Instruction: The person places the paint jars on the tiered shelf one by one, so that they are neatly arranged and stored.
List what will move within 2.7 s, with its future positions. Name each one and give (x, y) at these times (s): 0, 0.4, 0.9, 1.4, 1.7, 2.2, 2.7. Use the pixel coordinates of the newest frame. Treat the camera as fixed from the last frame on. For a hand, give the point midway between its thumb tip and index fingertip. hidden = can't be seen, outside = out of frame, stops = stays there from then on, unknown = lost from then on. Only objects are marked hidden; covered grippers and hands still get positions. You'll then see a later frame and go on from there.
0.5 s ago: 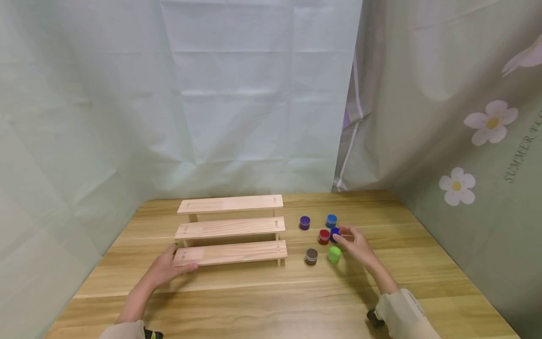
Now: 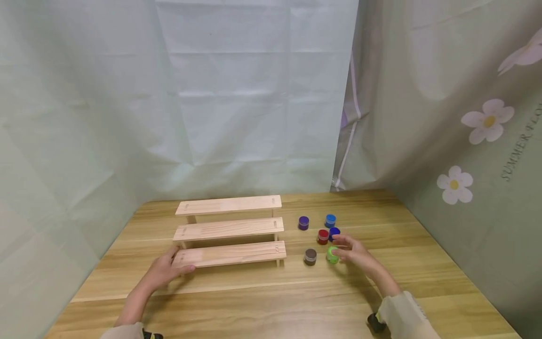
green paint jar: (333, 255) (334, 254) (334, 254) (334, 249) (332, 229) (303, 202) (258, 193)
right hand: (323, 245) (321, 252) (322, 254) (322, 247) (321, 227) (290, 201) (245, 192)

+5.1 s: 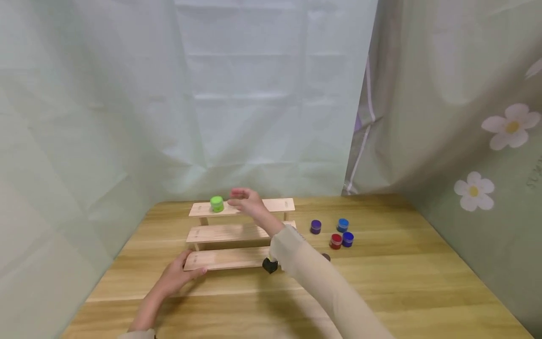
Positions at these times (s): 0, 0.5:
right hand: (220, 197) (246, 197)

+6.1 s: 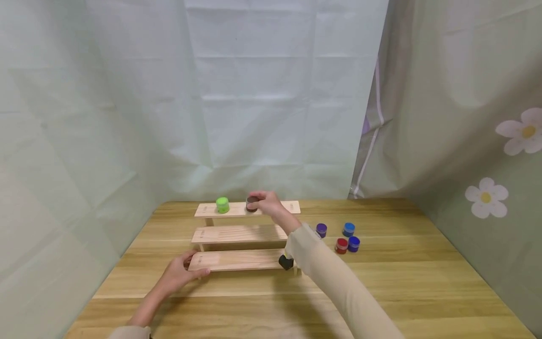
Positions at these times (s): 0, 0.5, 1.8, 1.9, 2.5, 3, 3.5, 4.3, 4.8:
right hand: (238, 200) (238, 200) (309, 205) (319, 208) (351, 232) (351, 239) (346, 239) (343, 240) (347, 235)

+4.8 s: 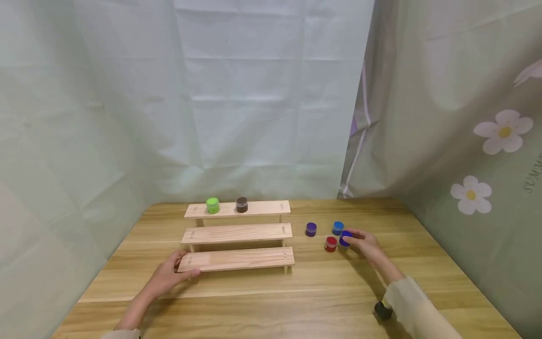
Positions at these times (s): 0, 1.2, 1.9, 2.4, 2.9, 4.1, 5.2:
dark blue paint jar: (346, 238) (302, 199) (273, 201) (269, 204) stops
right hand: (336, 234) (293, 195) (262, 197) (258, 199) (265, 194) (315, 223) (319, 238)

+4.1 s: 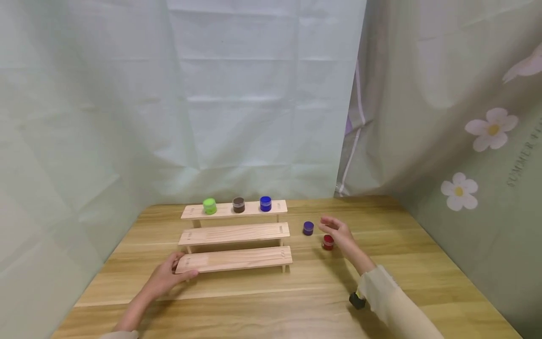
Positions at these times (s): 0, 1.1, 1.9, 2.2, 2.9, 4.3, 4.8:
red paint jar: (328, 242) (327, 242) (326, 236) (317, 226) (272, 220) (209, 231) (207, 232)
right hand: (312, 222) (316, 237) (315, 231) (305, 222) (261, 216) (194, 228) (192, 230)

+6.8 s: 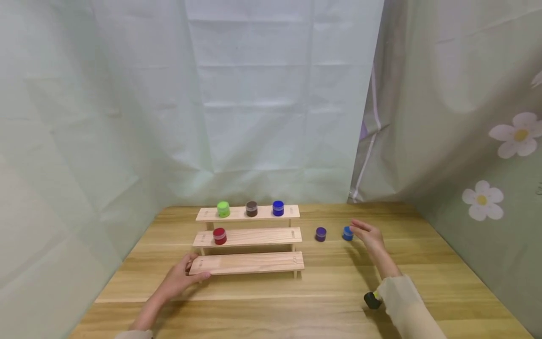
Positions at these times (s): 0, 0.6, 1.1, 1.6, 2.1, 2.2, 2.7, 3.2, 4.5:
light blue paint jar: (348, 233) (347, 232) (348, 233) (349, 233) (343, 224) (339, 223) (305, 226) (267, 232) (250, 232)
right hand: (344, 224) (342, 230) (340, 231) (341, 231) (335, 221) (331, 219) (296, 222) (257, 229) (242, 230)

